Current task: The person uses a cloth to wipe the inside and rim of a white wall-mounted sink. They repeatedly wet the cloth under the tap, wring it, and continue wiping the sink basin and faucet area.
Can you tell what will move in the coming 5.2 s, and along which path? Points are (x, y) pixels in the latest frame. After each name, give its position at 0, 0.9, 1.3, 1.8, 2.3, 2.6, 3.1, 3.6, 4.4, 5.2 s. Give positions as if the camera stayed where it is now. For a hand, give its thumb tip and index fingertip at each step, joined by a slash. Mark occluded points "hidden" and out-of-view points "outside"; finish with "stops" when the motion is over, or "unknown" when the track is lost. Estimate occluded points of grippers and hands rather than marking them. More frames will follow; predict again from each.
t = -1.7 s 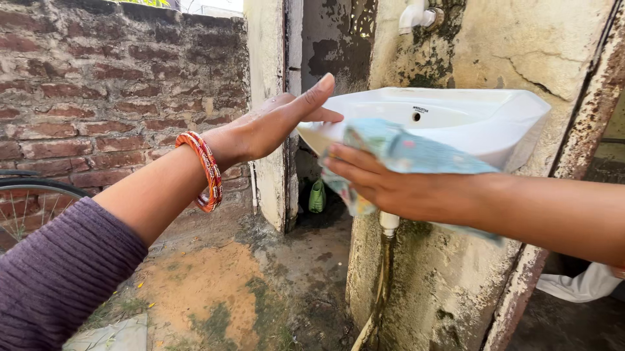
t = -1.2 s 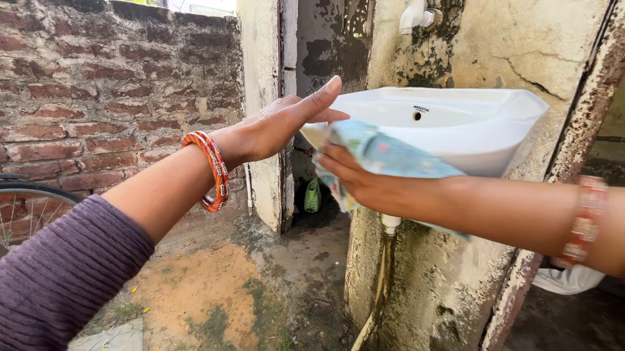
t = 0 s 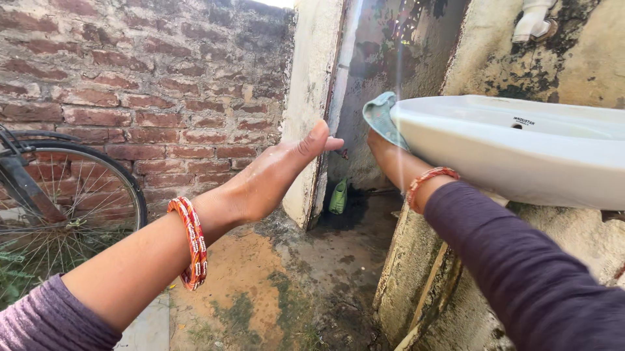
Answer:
light blue floral cloth: (382, 117) (398, 123) (508, 190) (566, 193) (619, 159) (599, 177) (578, 178) (603, 183) (606, 178) outside
left hand: (317, 129)/(336, 143) (342, 136)/(356, 147) (498, 112)/(462, 127) outside/(558, 136) outside/(578, 167) outside/(559, 176) outside/(560, 169) outside/(590, 173) (606, 90)/(517, 129) (547, 85)/(474, 142)
right hand: (373, 140)/(360, 112) (377, 143)/(377, 115) (473, 208)/(462, 165) (537, 212)/(550, 177) (611, 150)/outside (611, 191)/(604, 149) (611, 178)/outside (602, 159)/outside (619, 176)/outside outside/(621, 106)

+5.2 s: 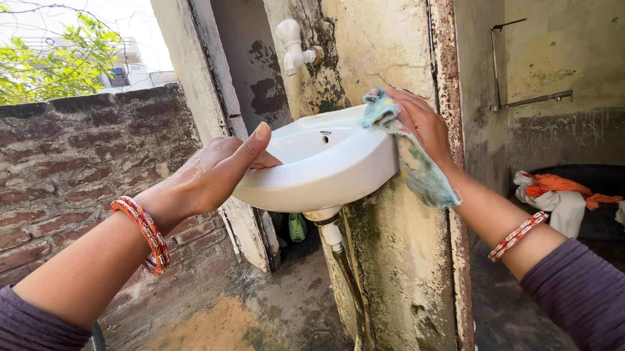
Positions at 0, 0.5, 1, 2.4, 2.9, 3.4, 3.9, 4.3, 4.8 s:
light blue floral cloth: (405, 141) (366, 162) (400, 153) (304, 203) (313, 204) (257, 185) (319, 210) (303, 201) (342, 186)
left hand: (259, 124)/(276, 169) (267, 141)/(275, 181) (262, 142)/(283, 174) (203, 159)/(238, 154) (182, 161)/(221, 142) (107, 205)/(165, 179) (142, 199)/(193, 174) (159, 188)/(205, 159) (218, 204)/(237, 160)
right hand: (396, 104)/(382, 94) (376, 135)/(347, 121) (402, 120)/(384, 110) (284, 207)/(252, 195) (286, 208)/(257, 183) (223, 176)/(224, 151) (307, 212)/(267, 184) (253, 215)/(219, 178) (354, 182)/(342, 148)

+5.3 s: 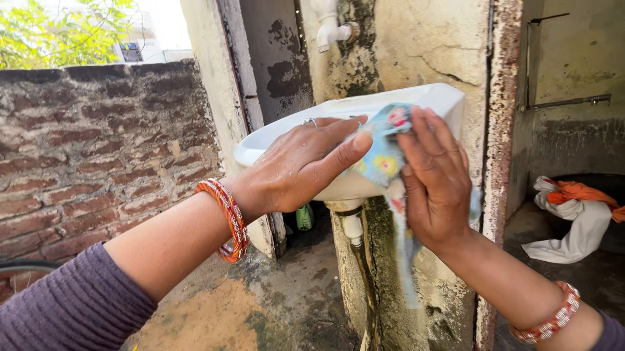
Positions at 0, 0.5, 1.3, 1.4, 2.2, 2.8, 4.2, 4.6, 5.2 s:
light blue floral cloth: (393, 161) (410, 179) (368, 194) (348, 191) (274, 137) (277, 199) outside outside (331, 108)
white plastic tap: (328, 24) (328, 24) (328, 24) (328, 24) (328, 24) (328, 24) (328, 24) (328, 24) (369, 45)
left hand: (360, 138)/(356, 118) (386, 126)/(348, 163) (285, 116)/(293, 114) (244, 116)/(258, 105) (191, 167)/(211, 163) (183, 121)/(244, 153) outside outside (332, 87)/(326, 102)
right hand: (409, 164)/(401, 136) (424, 176)/(434, 141) (342, 178)/(321, 149) (301, 188)/(284, 145) (238, 138)/(245, 121) (232, 188)/(239, 169) outside outside (352, 45)/(372, 41)

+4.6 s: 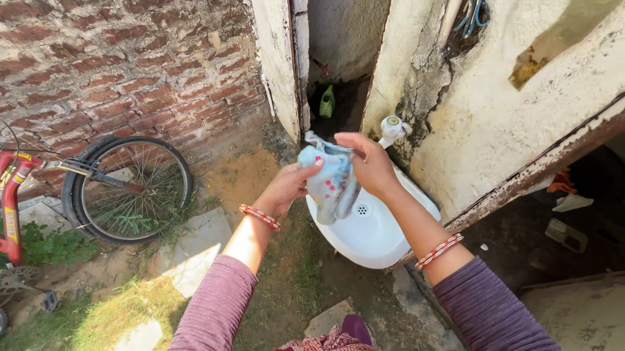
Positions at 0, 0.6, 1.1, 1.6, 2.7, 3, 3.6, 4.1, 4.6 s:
light blue floral cloth: (330, 178) (356, 171) (379, 177) (381, 180) (369, 172) (377, 180) (369, 173) (374, 171) (379, 184)
left hand: (318, 161)/(326, 166) (359, 160)/(355, 157) (384, 165)/(386, 162) (382, 163)/(384, 165) (360, 170)/(369, 176) (361, 165)/(367, 171) (347, 170)/(371, 170) (365, 170)/(377, 184) (371, 163)/(375, 186)
right hand: (351, 159)/(338, 135) (377, 129)/(390, 124) (378, 136)/(379, 124) (384, 139)/(379, 128) (376, 159)/(370, 160) (378, 165)/(370, 168) (374, 162)/(368, 160) (373, 154)/(374, 174) (372, 156)/(370, 166)

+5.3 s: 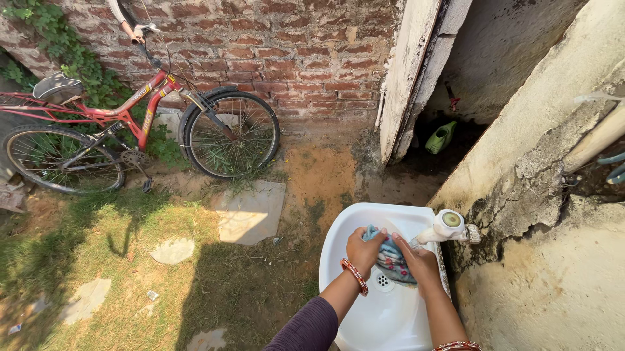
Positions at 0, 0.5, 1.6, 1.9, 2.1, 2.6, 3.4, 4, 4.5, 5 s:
light blue floral cloth: (391, 258) (396, 248) (403, 256) (399, 248) (400, 243) (400, 248) (387, 250) (400, 261) (403, 250) (409, 253)
left hand: (385, 232)/(374, 233) (382, 223)/(400, 237) (397, 226)/(417, 245) (405, 232)/(398, 240) (403, 243)/(401, 248) (404, 245)/(398, 245) (372, 239)/(375, 245) (395, 236)/(399, 245) (408, 229)/(409, 234) (414, 234)/(414, 241)
right hand: (395, 239)/(401, 248) (392, 259)/(395, 255) (406, 233)/(414, 235) (411, 238)/(413, 231) (400, 242)/(392, 240) (396, 230)/(379, 231) (400, 225)/(393, 234) (417, 267)/(427, 261) (425, 233)/(450, 226) (420, 222)/(447, 212)

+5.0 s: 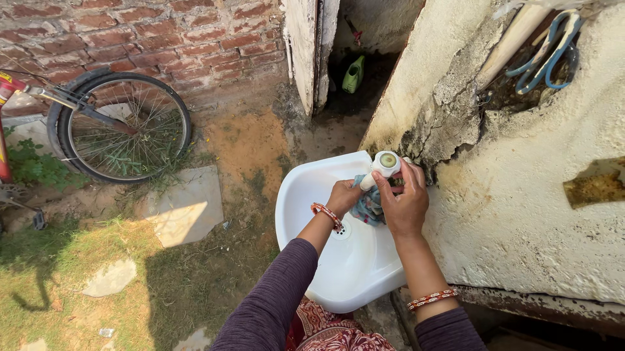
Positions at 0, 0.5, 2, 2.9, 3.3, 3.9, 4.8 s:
light blue floral cloth: (368, 203) hidden (353, 170) (356, 194) (354, 193) (353, 199) (362, 207)
left hand: (368, 184)/(370, 191) (372, 194)/(360, 198) (357, 182)/(368, 217) (327, 160)/(343, 180) (347, 155)/(330, 182) (348, 161)/(339, 181) (361, 183)/(363, 193)
right hand: (375, 174)/(397, 157) (367, 194)/(355, 203) (356, 154)/(363, 168) (380, 189)/(372, 189) (374, 179)/(370, 192) (384, 176)/(370, 176) (374, 180)/(363, 179)

